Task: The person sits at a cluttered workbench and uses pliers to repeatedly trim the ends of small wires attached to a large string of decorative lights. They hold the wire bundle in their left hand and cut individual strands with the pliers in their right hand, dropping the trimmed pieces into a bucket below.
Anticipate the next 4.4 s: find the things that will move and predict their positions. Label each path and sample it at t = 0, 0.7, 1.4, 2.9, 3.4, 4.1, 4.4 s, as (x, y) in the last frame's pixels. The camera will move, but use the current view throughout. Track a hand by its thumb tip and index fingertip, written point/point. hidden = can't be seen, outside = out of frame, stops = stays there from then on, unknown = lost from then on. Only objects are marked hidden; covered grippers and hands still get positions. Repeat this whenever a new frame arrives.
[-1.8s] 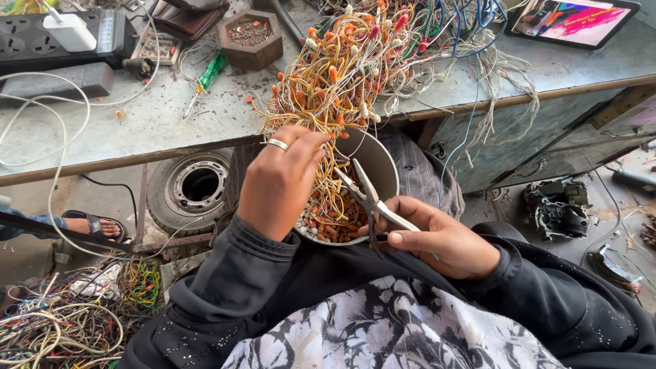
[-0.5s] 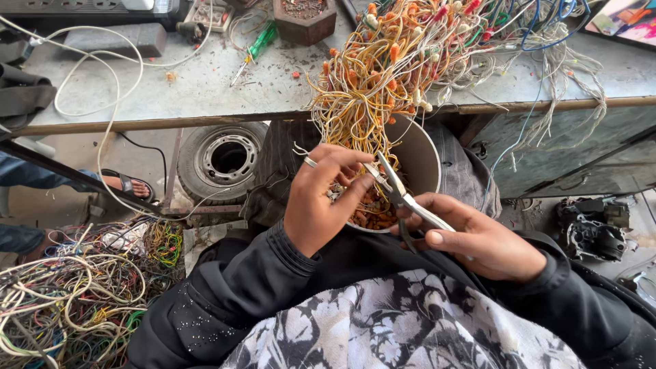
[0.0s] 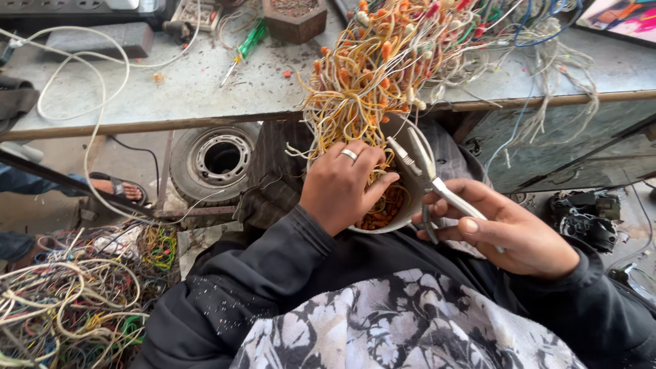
metal long-nose pliers: (432, 184) (415, 188) (415, 190) (394, 195) (390, 184) (387, 188) (391, 189)
tangled bundle of yellow-wired orange string lights: (361, 82) (368, 73) (362, 73) (369, 78) (363, 73) (373, 73) (375, 70)
left hand: (394, 177)/(378, 159) (382, 167)/(368, 142) (390, 167)/(368, 145) (362, 175)/(357, 166) (371, 185)/(364, 174) (374, 186)/(373, 174) (377, 192)/(378, 177)
right hand: (467, 223)/(433, 191) (450, 227)/(420, 199) (452, 228)/(419, 201) (426, 232)/(401, 205) (418, 209)/(392, 194) (405, 225)/(375, 203) (407, 222)/(385, 215)

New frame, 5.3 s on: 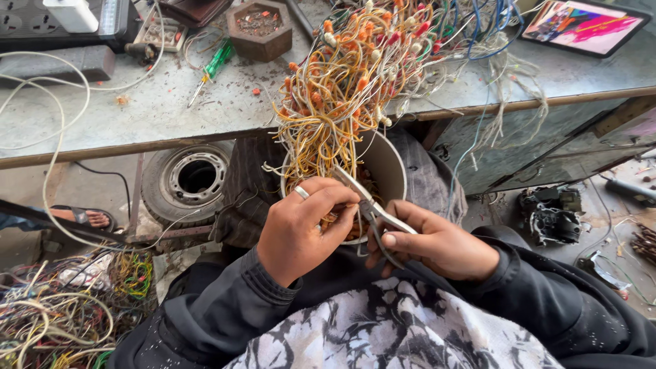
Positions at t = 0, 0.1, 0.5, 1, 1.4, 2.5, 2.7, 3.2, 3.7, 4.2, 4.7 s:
metal long-nose pliers: (369, 206) (374, 205) (371, 205) (374, 205) (375, 205) (374, 208) (380, 209) (392, 210) (399, 217) (404, 204) (407, 193)
tangled bundle of yellow-wired orange string lights: (333, 97) (332, 96) (323, 104) (326, 104) (329, 103) (336, 101) (334, 102) (333, 104) (345, 110) (355, 112) (362, 116)
left hand: (353, 206)/(353, 194) (353, 206)/(353, 193) (352, 209)/(350, 195) (354, 210)/(351, 198) (356, 211)/(356, 199) (360, 215)/(357, 203) (363, 218)/(361, 205) (370, 219)/(370, 208) (376, 224)/(376, 214) (361, 208)/(366, 199) (357, 159)/(354, 152)
right hand: (388, 236)/(371, 226) (393, 234)/(371, 221) (403, 230)/(375, 214) (394, 232)/(379, 228) (394, 228)/(373, 220) (399, 211)/(367, 225) (385, 228)/(372, 239) (393, 234)/(392, 243) (399, 235)/(403, 222) (407, 225)/(406, 217) (421, 212)/(406, 215)

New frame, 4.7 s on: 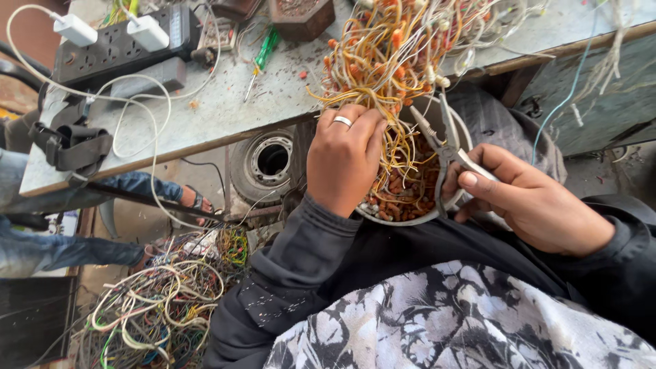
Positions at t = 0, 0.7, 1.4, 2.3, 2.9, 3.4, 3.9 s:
metal long-nose pliers: (451, 154) (438, 152) (429, 156) (422, 181) (425, 164) (426, 171) (438, 173)
tangled bundle of yellow-wired orange string lights: (384, 72) (377, 40) (373, 32) (351, 39) (349, 42) (350, 53) (348, 52)
left hand: (385, 123)/(380, 115) (359, 119)/(347, 104) (354, 109)/(357, 100) (371, 151)/(365, 138) (398, 181)/(400, 170) (398, 180)/(393, 167) (406, 187)/(401, 173)
right hand: (469, 174)/(453, 178) (457, 172)/(437, 167) (450, 173)/(431, 169) (444, 189)/(405, 189) (446, 173)/(419, 179) (439, 185)/(423, 191) (435, 199)/(436, 166)

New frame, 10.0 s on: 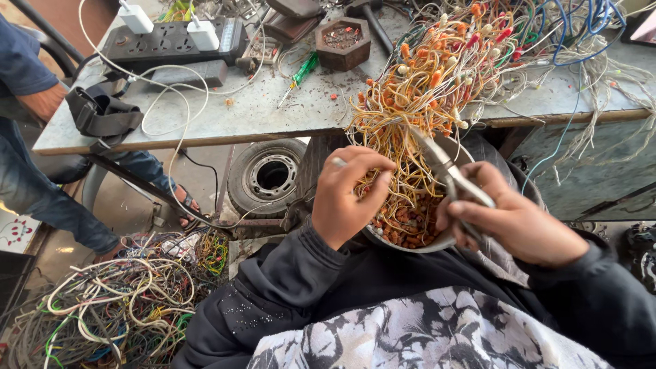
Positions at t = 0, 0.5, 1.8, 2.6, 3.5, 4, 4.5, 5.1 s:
metal long-nose pliers: (451, 176) (463, 160) (422, 198) (426, 192) (450, 175) hidden hidden (474, 185)
tangled bundle of yellow-wired orange string lights: (408, 100) (408, 100) (412, 98) (417, 93) (418, 99) hidden hidden (418, 118)
left hand: (386, 174)/(388, 167) (415, 165)/(420, 149) (405, 190)/(407, 174) (414, 192)/(416, 178) (400, 176)/(396, 166) (526, 182)/(535, 173) (466, 186)/(468, 188) (398, 185)/(394, 179)
right hand: (457, 202)/(448, 184) (486, 186)/(468, 180) (446, 213)/(418, 208) (456, 199)/(418, 200) (454, 201)/(434, 196) (420, 191)/(397, 188) (443, 208)/(415, 204) (487, 210)/(452, 205)

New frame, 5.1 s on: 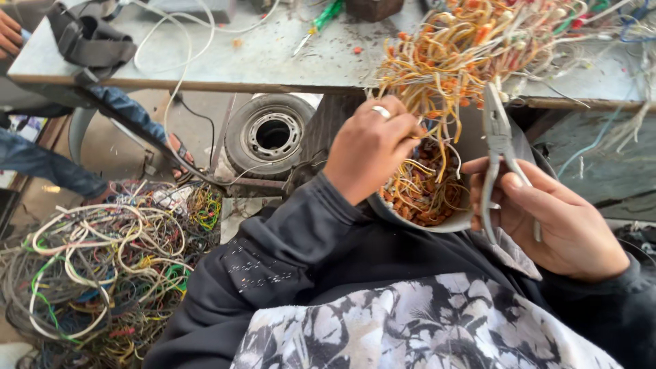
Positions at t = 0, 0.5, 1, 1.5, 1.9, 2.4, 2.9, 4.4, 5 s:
metal long-nose pliers: (500, 147) (473, 153) (447, 186) (476, 180) (477, 175) (474, 173) (472, 171) (460, 170) (460, 164)
tangled bundle of yellow-wired orange string lights: (451, 64) (454, 49) (456, 57) (457, 70) (466, 70) (454, 63) (461, 54) (455, 45) (453, 38)
left hand: (416, 141)/(413, 133) (409, 117)/(415, 93) (419, 122)/(422, 108) (468, 172)/(461, 164) (474, 181)/(469, 172) (467, 176)/(467, 160) (466, 177)/(463, 164) (451, 172)/(450, 155) (459, 167)/(458, 149)
right hand: (512, 175)/(471, 167) (491, 182)/(455, 176) (471, 209)/(438, 201) (492, 196)/(465, 181) (493, 198)/(460, 183) (486, 206)/(459, 171) (484, 202)/(463, 179) (468, 195)/(442, 190) (457, 191)/(448, 192)

